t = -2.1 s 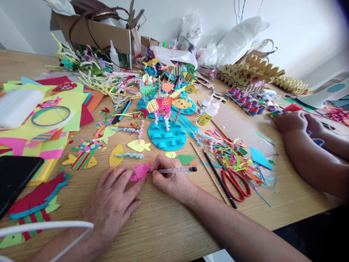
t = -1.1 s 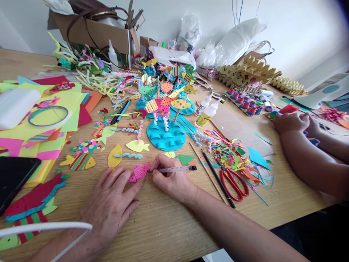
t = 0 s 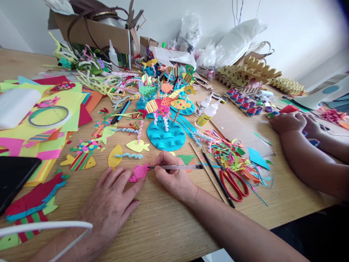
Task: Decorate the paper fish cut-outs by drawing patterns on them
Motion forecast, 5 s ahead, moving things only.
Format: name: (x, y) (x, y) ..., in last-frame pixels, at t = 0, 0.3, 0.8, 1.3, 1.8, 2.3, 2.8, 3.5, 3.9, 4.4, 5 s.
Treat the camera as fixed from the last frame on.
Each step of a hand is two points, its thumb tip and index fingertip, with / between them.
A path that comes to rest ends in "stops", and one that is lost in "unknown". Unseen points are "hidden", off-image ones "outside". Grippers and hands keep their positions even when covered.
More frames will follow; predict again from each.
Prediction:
clear pen with black tip: (175, 167) (175, 168) (161, 172) (157, 171) (155, 172) (157, 173) (162, 176) (169, 171) (170, 171) (170, 173) (203, 160)
pink paper fish: (139, 172) (139, 172) (138, 173) (138, 175) (136, 172) (137, 176) (135, 178) (97, 164) (45, 176) (35, 193) (28, 195)
left hand: (133, 194)/(145, 179) (133, 193)/(145, 178) (131, 182)/(135, 170) (132, 181)/(139, 170) (131, 174)/(136, 168) (131, 170)/(134, 175) (132, 172)/(135, 174) (91, 160)/(93, 157) (36, 170)/(43, 167) (31, 183)/(38, 183) (140, 165)/(145, 165)
right hand: (157, 169)/(156, 170) (155, 160)/(149, 161) (148, 168)/(142, 159) (150, 166)/(141, 160) (148, 170)/(141, 162) (151, 172)/(142, 163) (151, 173)/(148, 167) (156, 164)/(154, 158) (157, 164)/(155, 159) (158, 163)/(155, 159) (189, 139)/(190, 135)

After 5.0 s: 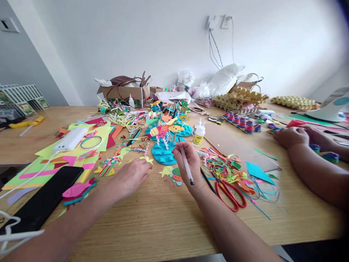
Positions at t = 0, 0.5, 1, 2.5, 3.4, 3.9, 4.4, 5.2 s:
clear pen with black tip: (187, 164) (196, 158) (191, 160) (160, 195) (163, 186) (166, 182) (153, 156) (137, 165)
green paper fish: (177, 172) (177, 172) (185, 171) (149, 188) (149, 186) stops
left hand: (145, 173)/(149, 175) (171, 175)/(175, 170) (188, 175)/(187, 169) (145, 193)/(148, 195) (117, 172)/(130, 170) (114, 168)/(127, 166) (117, 170)/(130, 167) (119, 169)/(131, 168)
right hand: (175, 150)/(176, 148) (184, 144)/(186, 142) (182, 147)/(182, 144) (155, 183)/(148, 182) (158, 173)/(156, 174) (163, 169)/(153, 169) (151, 160)/(145, 157) (138, 168)/(132, 169)

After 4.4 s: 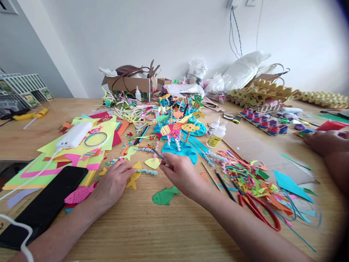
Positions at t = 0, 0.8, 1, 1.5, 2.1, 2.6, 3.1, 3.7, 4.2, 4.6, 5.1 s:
clear pen with black tip: (165, 161) (146, 168) (146, 168) (145, 169) (145, 168) (149, 164) (171, 152) (214, 203) (221, 208) (218, 203) (183, 197)
green paper fish: (164, 196) (164, 196) (164, 196) (164, 196) (164, 196) (164, 196) (164, 196) (170, 194) (165, 204) (156, 198) (151, 200)
left hand: (123, 174)/(138, 171) (126, 173)/(139, 171) (126, 173)/(139, 172) (125, 172)/(139, 172) (121, 171)/(137, 170) (123, 170)/(134, 169) (144, 192)/(151, 191) (161, 224)/(170, 202) (155, 238)/(169, 213) (151, 231)/(161, 205) (136, 231)/(150, 209)
right hand: (163, 165)/(156, 162) (147, 172)/(140, 172) (147, 172)/(140, 172) (147, 172)/(141, 174) (147, 173)/(140, 173) (148, 169)/(139, 167) (171, 154)/(166, 167) (205, 181)/(196, 176) (200, 195)/(198, 183) (191, 191)/(192, 194) (163, 196)/(162, 193)

